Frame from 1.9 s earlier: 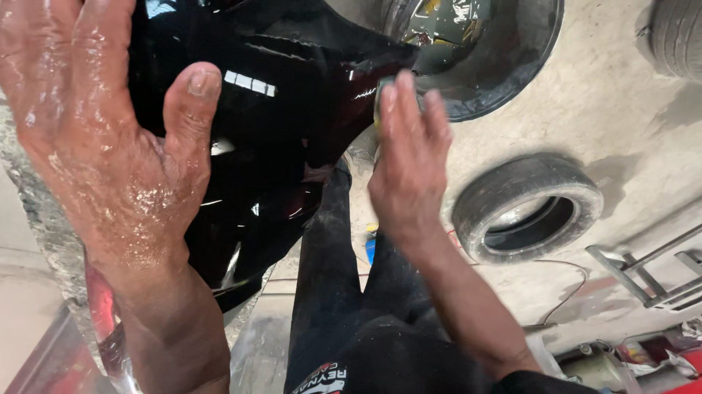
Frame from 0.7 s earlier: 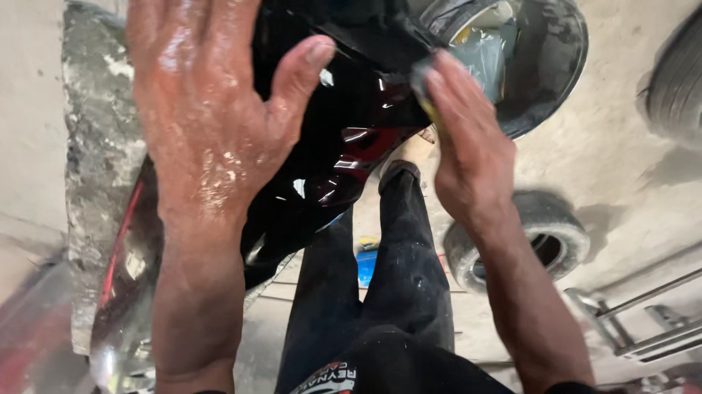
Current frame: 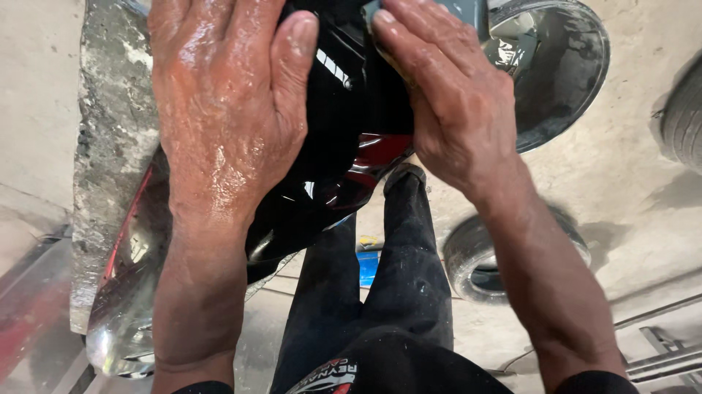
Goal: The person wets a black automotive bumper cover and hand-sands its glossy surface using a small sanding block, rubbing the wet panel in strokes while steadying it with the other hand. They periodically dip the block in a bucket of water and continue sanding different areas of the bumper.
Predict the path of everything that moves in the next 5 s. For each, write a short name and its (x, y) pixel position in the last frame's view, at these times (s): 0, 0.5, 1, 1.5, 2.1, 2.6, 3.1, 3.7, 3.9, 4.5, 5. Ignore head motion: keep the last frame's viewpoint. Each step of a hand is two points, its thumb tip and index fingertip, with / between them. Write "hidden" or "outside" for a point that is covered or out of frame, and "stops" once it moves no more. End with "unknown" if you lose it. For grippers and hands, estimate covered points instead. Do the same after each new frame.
folded grey and yellow sandpaper pad: (444, 16) (464, 32) (469, 69) (436, 7) (467, 17) (462, 57) (496, 35) (497, 17) (467, 75) (479, 121) (483, 123)
left hand: (288, 52)/outside (294, 33)/outside (285, 13)/outside (309, 10)/outside (330, 20)/outside (342, 23)/outside (349, 26)/outside (340, 30)/outside (333, 32)/outside (294, 29)/outside (268, 34)/outside
right hand: (422, 83)/(405, 42) (427, 95)/(397, 54) (425, 123)/(398, 87) (404, 100)/(366, 49) (421, 89)/(406, 24) (426, 99)/(409, 10) (448, 92)/(432, 17) (435, 79)/(426, 7) (421, 116)/(415, 46) (444, 151)/(450, 97) (450, 151)/(467, 102)

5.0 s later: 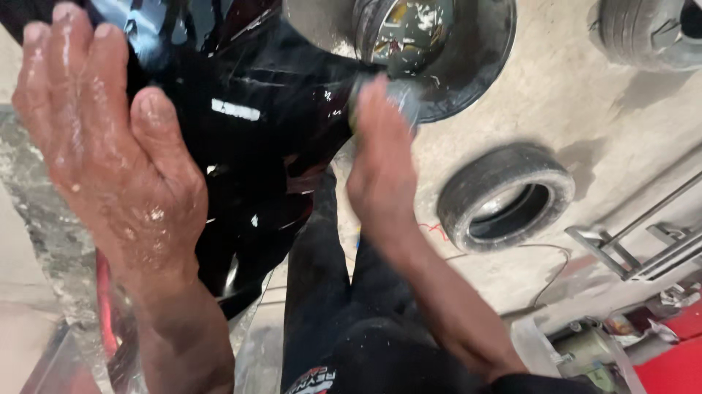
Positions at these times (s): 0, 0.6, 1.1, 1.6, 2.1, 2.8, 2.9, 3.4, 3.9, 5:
folded grey and yellow sandpaper pad: (397, 101) (414, 84) (374, 52) (369, 48) (380, 58) (353, 24) (358, 15) (339, 21) (315, 68) (349, 17)
left hand: (140, 99)/(116, 39) (157, 95)/(127, 36) (176, 84)/(127, 35) (178, 81)/(127, 26) (186, 86)/(126, 35) (191, 88)/(136, 35) (191, 90)/(133, 34) (199, 81)/(141, 28) (193, 79)/(153, 40) (193, 71)/(148, 24)
right hand: (378, 134)/(374, 87) (373, 121)/(363, 69) (371, 114)/(344, 78) (361, 105)/(328, 67) (361, 87)/(331, 52) (361, 80)/(319, 39) (369, 84)/(321, 38) (339, 80)/(289, 29) (311, 96)/(250, 41) (364, 92)/(333, 63)

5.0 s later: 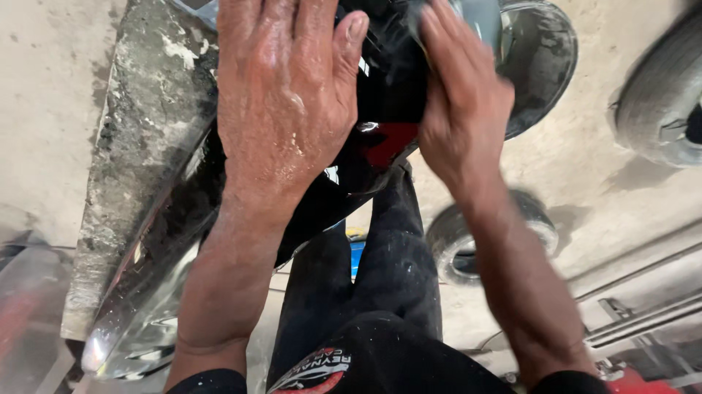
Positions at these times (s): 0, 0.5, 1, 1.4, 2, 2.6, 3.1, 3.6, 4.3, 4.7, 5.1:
folded grey and yellow sandpaper pad: (474, 24) (446, 51) (441, 23) (438, 11) (430, 17) (423, 17) (437, 53) (474, 22) (432, 0) (473, 14) (488, 59)
left hand: (359, 20)/outside (354, 12)/outside (360, 10)/outside (353, 8)/outside (347, 8)/outside outside (342, 1)/outside outside outside outside (344, 1)/outside
right hand: (455, 96)/(443, 60) (415, 90)/(390, 55) (403, 102)/(388, 40) (404, 101)/(381, 36) (395, 113)/(380, 41) (381, 117)/(366, 38) (401, 104)/(391, 54) (429, 62)/(408, 6) (441, 50)/(418, 4) (438, 55)/outside (461, 87)/(444, 29)

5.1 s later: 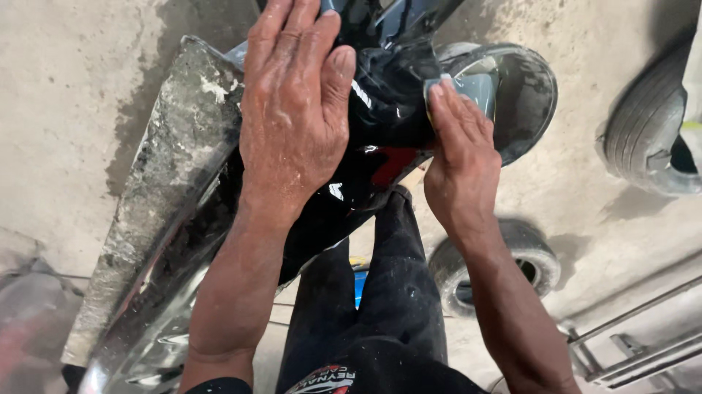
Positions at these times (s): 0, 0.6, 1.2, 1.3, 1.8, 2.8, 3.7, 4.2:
folded grey and yellow sandpaper pad: (472, 94) (473, 87) (450, 56) (452, 65) (466, 188) (471, 177) hidden hidden
left hand: (349, 49)/(332, 17) (344, 55)/(334, 11) (341, 52)/(334, 27) (348, 54)/(344, 19) (421, 153)/(396, 65) (473, 182)/(454, 160) (490, 133)/(481, 104) (495, 147)/(497, 116)
right hand: (450, 118)/(432, 70) (445, 112)/(429, 73) (427, 97)/(414, 64) (467, 103)/(463, 75) (479, 182)/(482, 160) (478, 171)/(481, 158) unknown

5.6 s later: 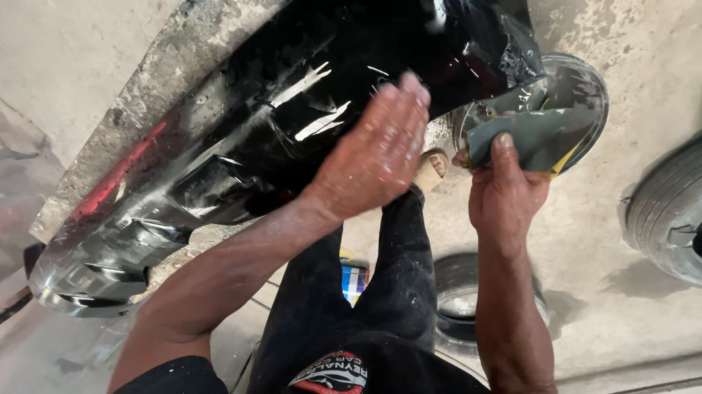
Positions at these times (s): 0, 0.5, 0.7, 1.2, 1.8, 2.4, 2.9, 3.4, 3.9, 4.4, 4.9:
folded grey and yellow sandpaper pad: (529, 139) (508, 121) (449, 175) (384, 171) (484, 154) (478, 143) (465, 156) (477, 144) (466, 150) (520, 134) (551, 141)
left hand: (411, 142)/(418, 103) (376, 136)/(385, 92) (368, 122)/(375, 68) (351, 102)/(363, 61) (353, 103)/(363, 64) (357, 106)/(367, 66) (355, 107)/(364, 69) (349, 107)/(359, 68) stops
right hand: (500, 139)/(509, 116) (468, 120)/(485, 107) (442, 153)/(454, 128) (362, 173)/(408, 134) (454, 149)/(458, 138) (424, 133)/(439, 133) (427, 129)/(440, 134) (431, 126)/(452, 128) (439, 123)/(464, 124) (476, 106)/(491, 110) (502, 111)/(529, 111)

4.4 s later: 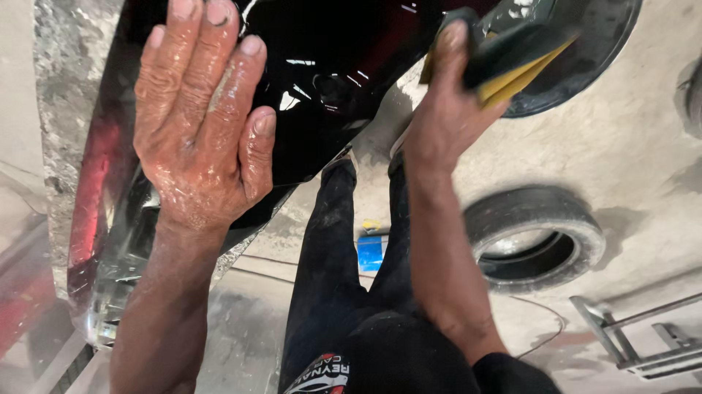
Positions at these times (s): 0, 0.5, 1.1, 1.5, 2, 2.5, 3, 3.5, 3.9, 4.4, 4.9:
folded grey and yellow sandpaper pad: (510, 60) (555, 58) (451, 0) (439, 5) (400, 19) (453, 28) outside outside (379, 0) (375, 15) (347, 7)
left hand: (260, 100)/(254, 41) (261, 99)/(255, 42) (270, 91)/(262, 37) (264, 89)/(261, 36) (265, 90)/(261, 38) (275, 89)/(264, 40) (279, 88)/(269, 43) (277, 88)/(266, 41) (266, 80)/(252, 34) (270, 79)/(255, 36) (272, 74)/(256, 37)
right hand: (442, 39)/(466, 37) (477, 36)/(518, 22) (404, 25)/outside (405, 32)/outside (370, 20)/outside (360, 21)/outside (371, 6)/outside (382, 11)/outside (368, 23)/outside (325, 24)/outside (328, 33)/outside

